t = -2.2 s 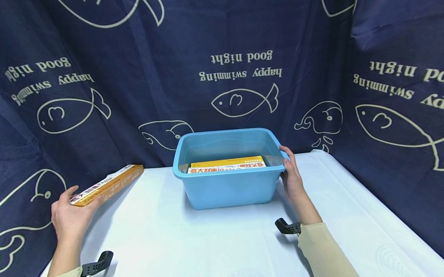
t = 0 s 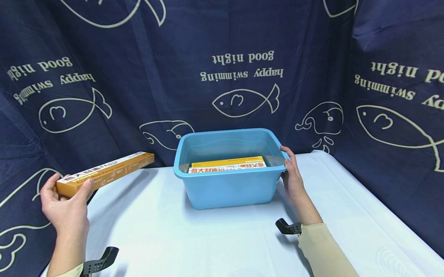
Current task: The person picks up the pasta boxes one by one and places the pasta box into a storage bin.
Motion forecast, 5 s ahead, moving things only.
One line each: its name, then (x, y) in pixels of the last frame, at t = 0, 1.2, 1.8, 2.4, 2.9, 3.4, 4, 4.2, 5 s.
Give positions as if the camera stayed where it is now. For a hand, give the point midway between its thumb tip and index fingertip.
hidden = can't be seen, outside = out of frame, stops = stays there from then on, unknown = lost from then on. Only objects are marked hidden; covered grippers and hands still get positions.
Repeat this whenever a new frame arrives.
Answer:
orange and white pasta box: (109, 172) (115, 160) (125, 155) (142, 159) (151, 159) (155, 157) (161, 155) (163, 155) (181, 149)
left hand: (75, 179) (74, 172) (79, 172) (99, 171) (107, 171) (112, 169) (118, 164) (121, 162) (139, 151)

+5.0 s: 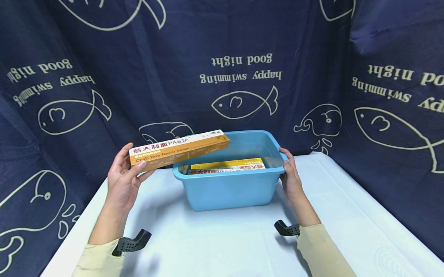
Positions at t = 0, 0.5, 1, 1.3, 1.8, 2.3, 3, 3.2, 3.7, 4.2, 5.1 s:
orange and white pasta box: (180, 151) (193, 149) (204, 149) (209, 149) (214, 151) (216, 153) (220, 152) (222, 153) (228, 155) (228, 154) (227, 161)
left hand: (138, 153) (153, 148) (167, 144) (174, 142) (184, 141) (188, 140) (191, 141) (194, 143) (198, 147) (197, 146) (193, 144)

